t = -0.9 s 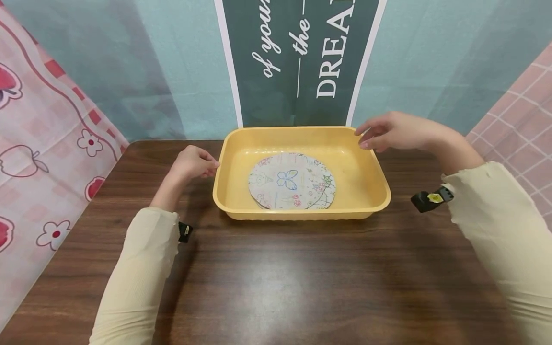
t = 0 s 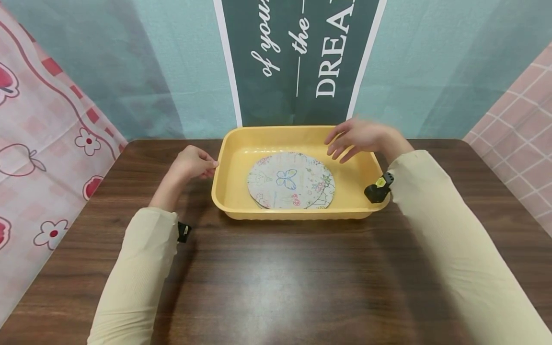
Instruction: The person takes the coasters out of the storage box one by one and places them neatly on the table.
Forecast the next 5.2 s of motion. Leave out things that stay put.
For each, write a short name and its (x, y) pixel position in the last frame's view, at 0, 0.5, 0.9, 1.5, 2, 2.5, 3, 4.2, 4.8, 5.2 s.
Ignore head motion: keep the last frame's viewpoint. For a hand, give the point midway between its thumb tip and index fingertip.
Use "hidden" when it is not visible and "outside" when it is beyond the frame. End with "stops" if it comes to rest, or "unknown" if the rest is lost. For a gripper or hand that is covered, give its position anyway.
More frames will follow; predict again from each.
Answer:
round butterfly coaster: (285, 179) (285, 179) (285, 179) (285, 179) (287, 179) (287, 178) (287, 177) (290, 176) (298, 170) (305, 163)
right hand: (335, 146) (327, 150) (323, 154) (323, 157) (322, 159) (319, 159) (320, 158) (323, 153) (330, 143) (336, 134)

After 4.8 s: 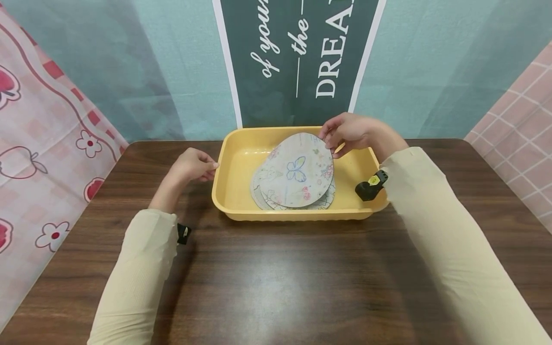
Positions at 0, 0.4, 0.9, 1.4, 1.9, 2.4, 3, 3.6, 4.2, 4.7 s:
round butterfly coaster: (297, 171) (304, 163) (315, 158) (332, 147) (353, 138) (370, 131) (391, 115) (404, 116) (391, 128) (385, 133)
right hand: (329, 143) (335, 134) (345, 129) (360, 119) (383, 109) (407, 99) (435, 80) (446, 83) (423, 99) (415, 107)

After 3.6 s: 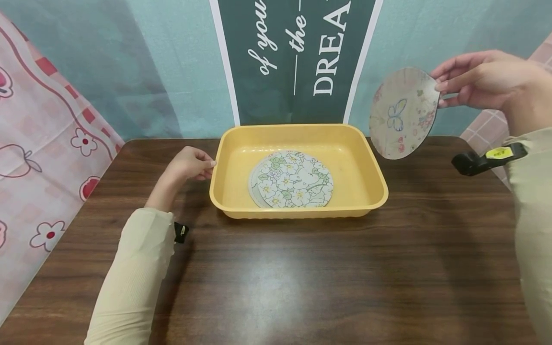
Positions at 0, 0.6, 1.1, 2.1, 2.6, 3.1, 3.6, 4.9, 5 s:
round butterfly coaster: (403, 113) (391, 123) (384, 130) (379, 123) (383, 132) (394, 139) (398, 152) (396, 166) (396, 166)
right hand: (444, 79) (422, 96) (414, 104) (407, 109) (415, 113) (429, 118) (436, 131) (452, 150) (450, 149)

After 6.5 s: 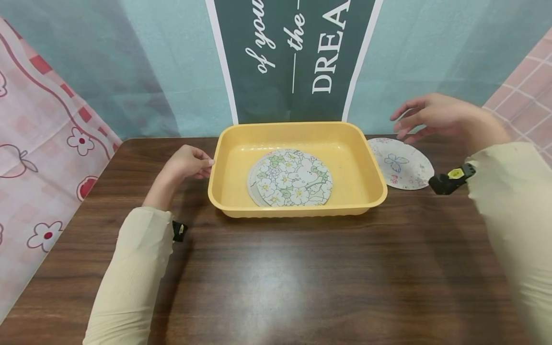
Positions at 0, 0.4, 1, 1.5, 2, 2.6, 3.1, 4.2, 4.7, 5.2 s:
right hand: (403, 122) (384, 125) (357, 134) (343, 140) (335, 146) (329, 154) (329, 157) (324, 150) (321, 151) (319, 155)

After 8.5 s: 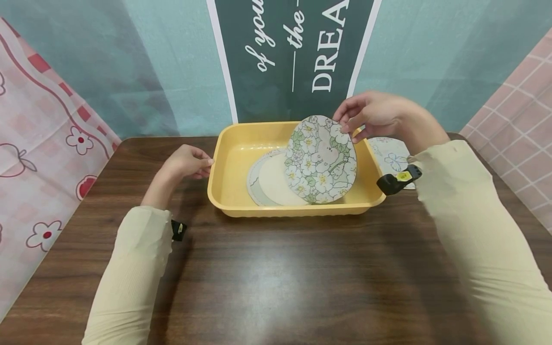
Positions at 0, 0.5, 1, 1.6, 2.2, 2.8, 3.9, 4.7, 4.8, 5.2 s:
round green floral coaster: (320, 160) (329, 151) (338, 136) (354, 132) (362, 140) (382, 130) (422, 130) (423, 150) (424, 151) (423, 164)
right hand: (344, 125) (352, 115) (361, 100) (378, 95) (393, 104) (420, 90) (474, 85) (474, 109) (475, 109) (469, 125)

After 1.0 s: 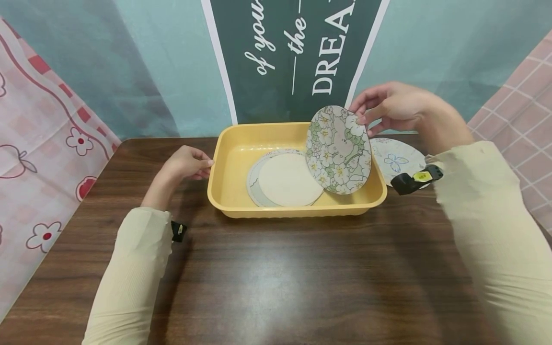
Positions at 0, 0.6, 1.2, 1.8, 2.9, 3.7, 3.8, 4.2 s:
round green floral coaster: (338, 150) (354, 147) (362, 156) (382, 148) (422, 150) (421, 169) (422, 170) (420, 181)
right hand: (362, 116) (380, 112) (394, 124) (422, 112) (476, 111) (474, 134) (474, 134) (468, 148)

